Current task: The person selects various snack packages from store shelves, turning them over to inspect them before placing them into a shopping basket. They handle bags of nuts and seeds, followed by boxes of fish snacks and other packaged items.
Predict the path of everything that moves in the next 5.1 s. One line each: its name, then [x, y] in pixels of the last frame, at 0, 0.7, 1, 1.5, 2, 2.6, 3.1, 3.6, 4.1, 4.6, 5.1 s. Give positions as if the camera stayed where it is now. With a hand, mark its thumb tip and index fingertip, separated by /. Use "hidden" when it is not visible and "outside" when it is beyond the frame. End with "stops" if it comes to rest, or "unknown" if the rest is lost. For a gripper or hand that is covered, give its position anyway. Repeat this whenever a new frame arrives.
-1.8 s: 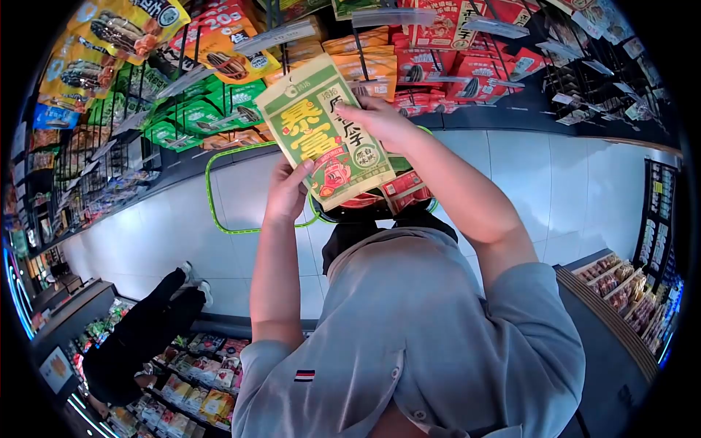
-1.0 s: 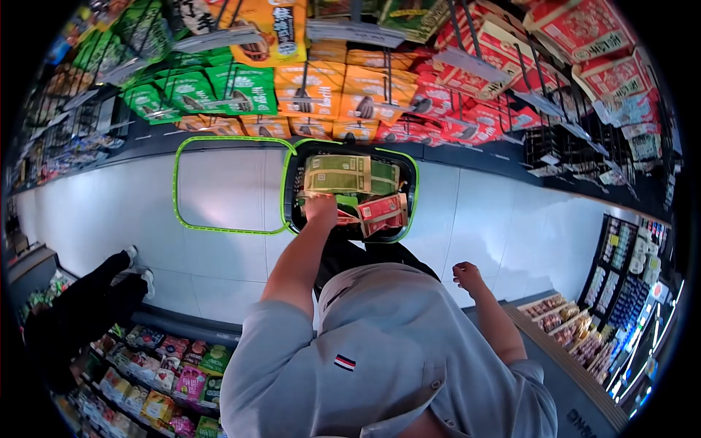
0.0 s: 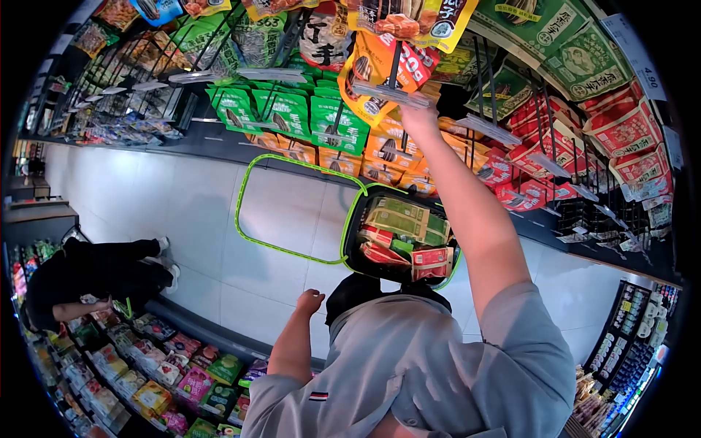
orange caramel sunflower seed bag: [383, 74] [366, 211] [382, 247] [437, 247] [433, 231] stops
clear and red seed bag with black characters: [325, 39] [325, 39] [325, 39] [325, 39] [325, 39] [325, 39] [325, 39] [332, 45] [325, 50] [309, 61] [293, 111]
left hand: [324, 295]/[318, 293] [354, 234]/[356, 209] [387, 255]/[389, 247] [434, 254]/[439, 245] [431, 275]/[429, 263] [386, 277]/[374, 267] [352, 134]/[346, 130] [311, 48]/[319, 58] [301, 59]/[314, 54] [289, 88]/[303, 81] [278, 153]/[290, 136]
right hand: [397, 95]/[402, 103] [410, 199]/[399, 202] [428, 256]/[426, 258] [486, 319]/[484, 321] [502, 325]/[501, 326] [481, 268]/[478, 268] [466, 281]/[466, 282] [477, 330]/[475, 333] [483, 337]/[483, 335] [479, 313]/[479, 313] [478, 304]/[477, 304]

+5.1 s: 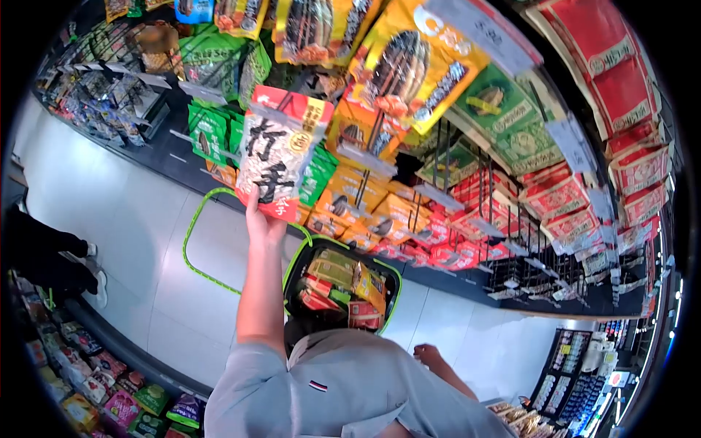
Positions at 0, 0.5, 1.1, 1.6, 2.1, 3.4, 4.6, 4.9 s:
clear and red seed bag with black characters: [278, 153] [272, 231] [364, 290] [363, 287] [361, 296] [372, 287] [377, 287] [380, 287]
left hand: [256, 188]/[268, 175] [262, 269]/[265, 252] [356, 301]/[357, 286] [342, 299]/[347, 294] [367, 296]/[372, 282] [363, 299]/[369, 291] [382, 304]/[382, 290] [342, 314]/[334, 299]
right hand: [415, 348]/[414, 349] [426, 344]/[424, 345] [449, 367]/[447, 368] [453, 371]/[450, 371] [451, 381]/[448, 383] [447, 385]/[444, 387] [439, 368]/[437, 370] [425, 354]/[422, 354]

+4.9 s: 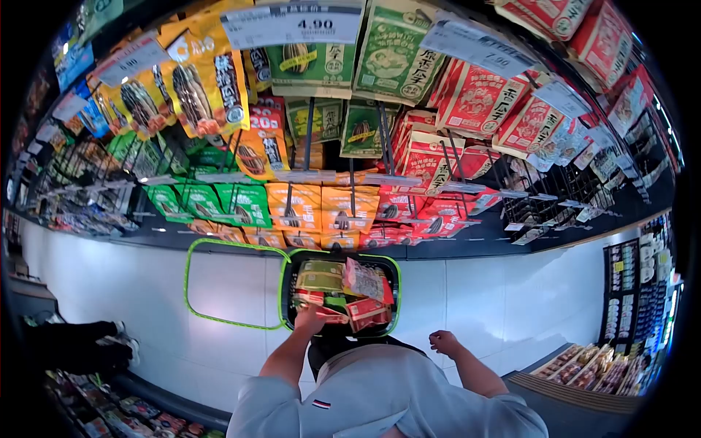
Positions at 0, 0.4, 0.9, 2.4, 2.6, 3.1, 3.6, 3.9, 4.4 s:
red and tan sunflower seed bag: hidden [475, 160] [475, 160] [490, 209] [492, 223] [404, 311] [305, 308] [320, 288] [329, 281]
left hand: [324, 319]/[315, 307] [282, 341]/[272, 335] [292, 340]/[283, 334] [330, 359]/[317, 351] [329, 351]/[316, 345] [399, 330]/[390, 311] [296, 319]/[295, 310] [306, 296]/[311, 284] [326, 303]/[330, 280]
right hand: [429, 338]/[429, 339] [405, 326]/[406, 327] [414, 298]/[413, 300] [505, 205]/[500, 202] [508, 217]/[503, 213] [429, 300]/[421, 299] [377, 372]/[375, 374] [370, 417]/[368, 418] [358, 434]/[357, 435]

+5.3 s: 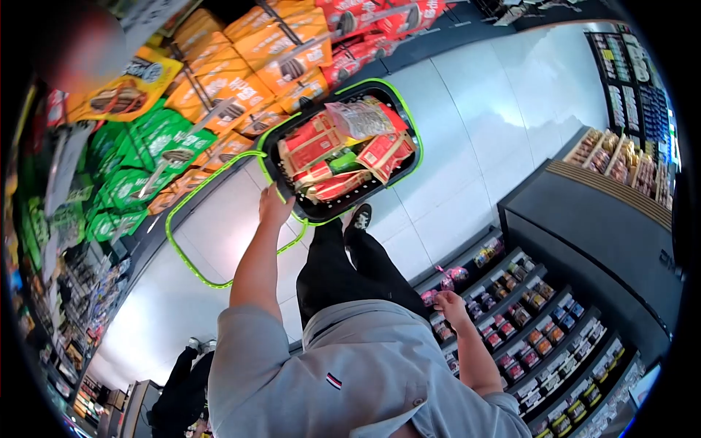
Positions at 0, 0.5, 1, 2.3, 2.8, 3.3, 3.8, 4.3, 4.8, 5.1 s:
black wheeled shopping basket with green handle: [340, 151] [340, 153] [337, 153] [340, 170] [356, 166] [387, 147] [431, 131] [466, 110] [503, 94] [520, 93]
left hand: [293, 201]/[274, 183] [221, 288]/[203, 291] [200, 269]/[185, 268] [210, 291]/[212, 288] [187, 243]/[174, 219] [194, 219]/[173, 185] [251, 178]/[233, 145] [318, 129]/[300, 96] [414, 103]/[391, 69] [464, 94]/[447, 67]
right hand: [439, 295]/[436, 296] [430, 269]/[429, 268] [352, 326]/[358, 322] [285, 310]/[292, 305] [269, 300]/[273, 298] [281, 276]/[298, 268] [333, 252]/[333, 253] [390, 212]/[386, 216] [460, 184]/[456, 189] [488, 170]/[483, 176]

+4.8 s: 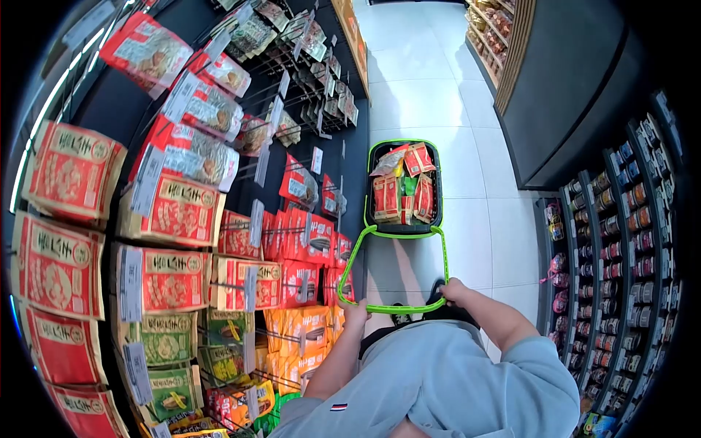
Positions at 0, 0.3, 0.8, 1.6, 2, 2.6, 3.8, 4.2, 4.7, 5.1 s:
white and pink illustrated seed bag: hidden hidden [309, 45] [309, 45] [309, 45] [309, 45] [303, 43] [316, 35] [346, 28] [390, 50]
black wheeled shopping basket with green handle: [403, 187] [404, 169] [404, 143] [397, 110] [394, 97] [393, 85] stops
left hand: [365, 301]/[341, 297] [375, 265]/[354, 262] [388, 205]/[365, 205] [375, 140]/[351, 144] [370, 114]/[350, 118] [349, 110]/[342, 114] [386, 108]/[385, 118] [377, 68]/[378, 78] [350, 29]/[345, 36] [390, 49]/[385, 55]
right hand: [440, 290]/[442, 294] [446, 256]/[449, 260] [455, 199]/[457, 205] [437, 139]/[439, 145] [428, 121]/[430, 127] [440, 71]/[442, 76] [307, 38]/[308, 39] [318, 29]/[320, 32] [343, 18]/[344, 22] [396, 41]/[400, 45]

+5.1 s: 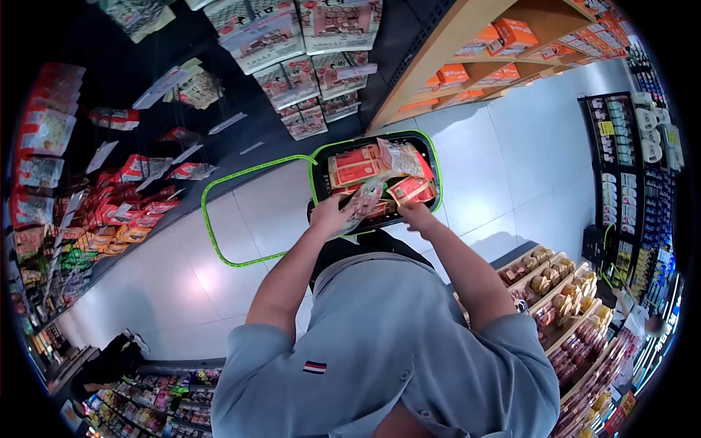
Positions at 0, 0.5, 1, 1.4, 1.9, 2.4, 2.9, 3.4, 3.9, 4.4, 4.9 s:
white and pink illustrated seed bag: [363, 203] [386, 185] [372, 198] [372, 199] [367, 198] [367, 198] [367, 198] [367, 198] [367, 198] [367, 198] hidden
left hand: [351, 211]/[344, 198] [379, 195]/[382, 184] [367, 204]/[374, 190] [368, 200]/[370, 179] [359, 192]/[351, 185] [340, 199]/[330, 187] [291, 243]/[282, 241] [344, 215]/[335, 209] [436, 219]/[425, 215] [495, 184]/[485, 177] [517, 113]/[508, 111]
right hand: [398, 208]/[398, 212] [459, 260]/[460, 262] [464, 272]/[463, 273] [466, 272]/[465, 274] [453, 281]/[452, 283] [445, 297]/[444, 298] [439, 288]/[438, 288] [461, 280]/[460, 280] [508, 275]/[505, 276] [548, 233]/[545, 234] [604, 124]/[599, 123]

